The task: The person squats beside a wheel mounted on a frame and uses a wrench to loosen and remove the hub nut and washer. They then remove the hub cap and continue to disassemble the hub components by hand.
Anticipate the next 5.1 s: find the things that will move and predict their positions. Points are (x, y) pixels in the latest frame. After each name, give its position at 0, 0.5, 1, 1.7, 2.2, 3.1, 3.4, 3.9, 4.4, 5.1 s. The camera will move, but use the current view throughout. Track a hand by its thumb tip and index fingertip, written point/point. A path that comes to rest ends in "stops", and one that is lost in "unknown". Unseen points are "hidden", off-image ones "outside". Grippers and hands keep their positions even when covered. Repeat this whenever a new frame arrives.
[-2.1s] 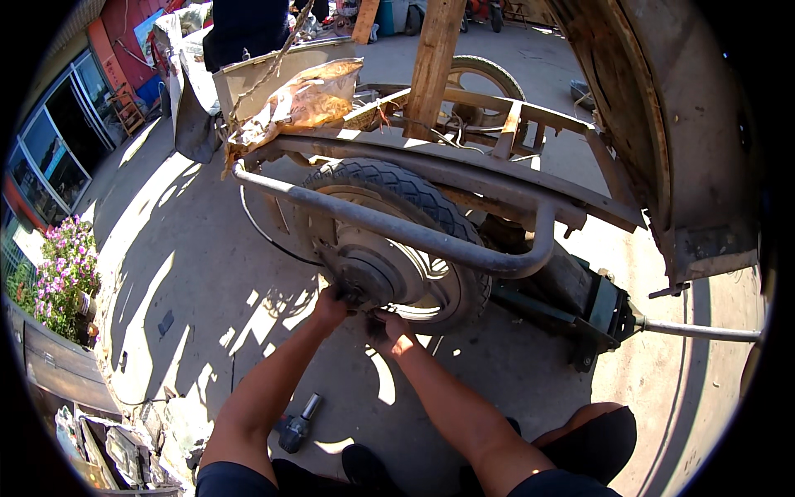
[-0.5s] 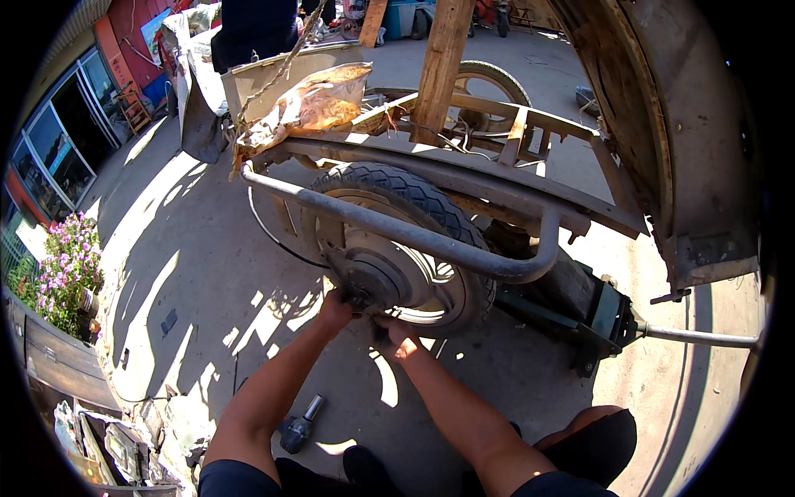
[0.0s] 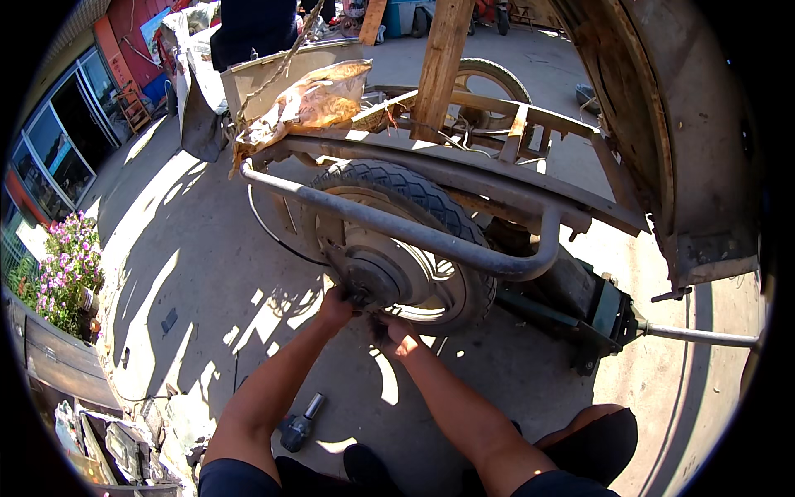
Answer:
left hand: (357, 297)/(363, 288) (355, 298)/(362, 288) (357, 300)/(360, 288) (353, 298)/(357, 288) (311, 252)/(326, 257) (312, 255)/(324, 260) (316, 253)/(327, 262) (325, 264)/(334, 266) (340, 278)/(344, 272) (342, 277)/(346, 271)

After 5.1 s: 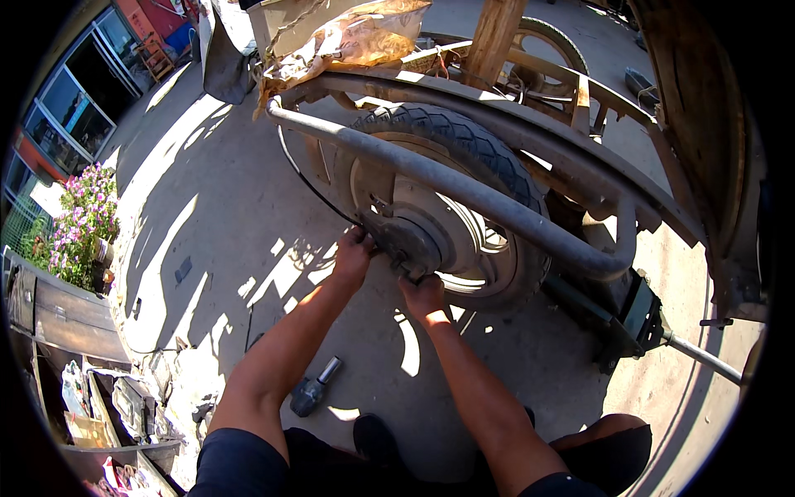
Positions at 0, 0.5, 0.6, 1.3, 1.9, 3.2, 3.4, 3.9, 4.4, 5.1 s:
left hand: (374, 234)/(379, 227) (373, 236)/(379, 229) (373, 235)/(379, 230) (376, 243)/(380, 229) (350, 221)/(369, 222) (352, 213)/(370, 220) (357, 213)/(372, 220) (353, 214)/(367, 218) (354, 209)/(369, 214) (356, 210)/(374, 219)
right hand: (400, 277)/(409, 275) (400, 280)/(409, 280) (401, 280)/(409, 281) (404, 280)/(414, 284) (402, 277)/(413, 280) (405, 279)/(414, 289) (407, 278)/(414, 283) (406, 280)/(413, 285) (412, 293)/(414, 284) (407, 280)/(413, 277)

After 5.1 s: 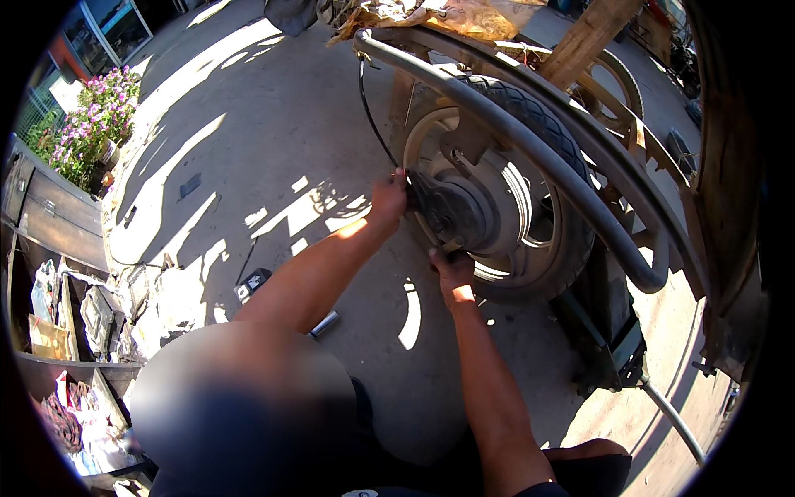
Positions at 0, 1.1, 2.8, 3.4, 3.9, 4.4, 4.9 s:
right hand: (432, 251)/(437, 250) (440, 253)/(444, 259) (447, 274)/(455, 280) (483, 239)/(469, 252) (468, 226)/(445, 226) (459, 231)/(445, 227) (456, 233)/(442, 229)

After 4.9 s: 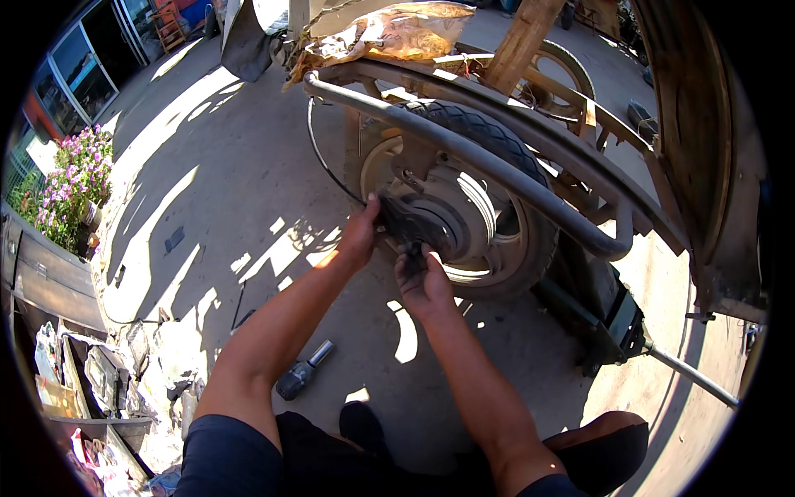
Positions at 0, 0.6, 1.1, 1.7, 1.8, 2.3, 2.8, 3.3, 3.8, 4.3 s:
left hand: (372, 194)/(392, 201) (370, 194)/(391, 200) (369, 193)/(389, 199) (368, 193)/(387, 198) (369, 193)/(389, 198) (369, 188)/(389, 195) (388, 187)/(390, 192) stops
right hand: (427, 246)/(414, 245) (424, 268)/(409, 270) (427, 279)/(424, 280) (420, 277)/(417, 266) (418, 278)/(416, 267) (431, 268)/(423, 261) (459, 247)/(418, 252) (458, 249)/(424, 251) (454, 250)/(426, 251) (430, 258)/(415, 263)

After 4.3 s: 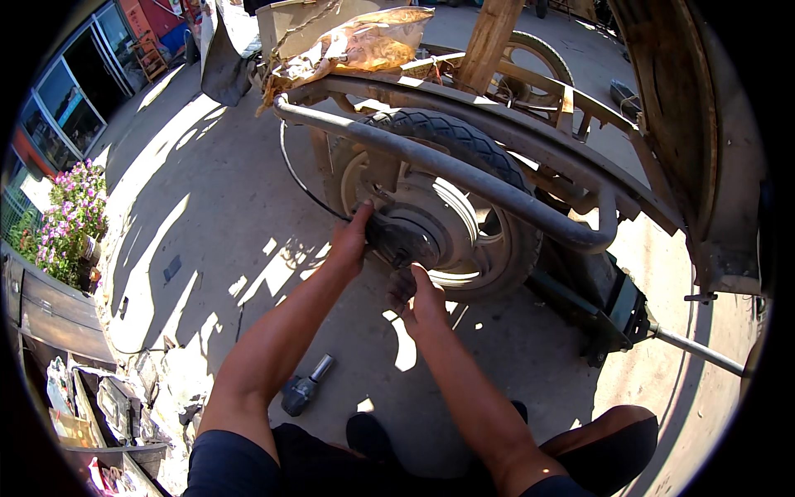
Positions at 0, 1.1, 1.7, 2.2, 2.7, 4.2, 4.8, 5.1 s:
small dark hub nut: hidden (384, 275) (344, 312) (319, 335) stops
dark metal washer: hidden (385, 279) (360, 354) stops
left hand: (368, 203)/(376, 209) (368, 204)/(376, 209) (367, 206)/(374, 213) (369, 205)/(374, 213) (369, 205)/(372, 213) (370, 207)/(373, 213) (384, 210)/(382, 209) (367, 212)/(367, 212)
right hand: (418, 266)/(405, 272) (393, 271)/(380, 270) (398, 288)/(406, 292) (408, 270)/(415, 289) (413, 267)/(427, 291) (409, 271)/(410, 273) stops

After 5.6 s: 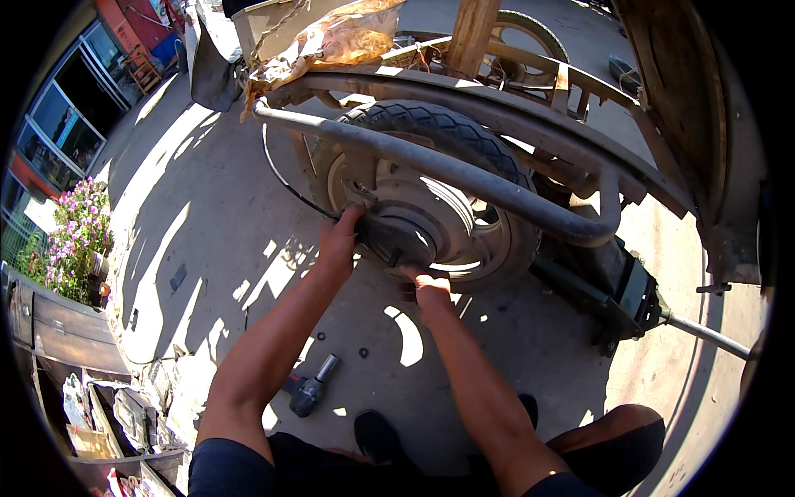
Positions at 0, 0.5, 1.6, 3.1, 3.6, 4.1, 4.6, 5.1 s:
right hand: (406, 269)/(408, 273) (406, 267)/(405, 271) (409, 270)/(407, 270) (394, 272)/(418, 279) (390, 269)/(424, 280) (388, 268)/(423, 275) (398, 263)/(397, 280) (388, 254)/(386, 265)

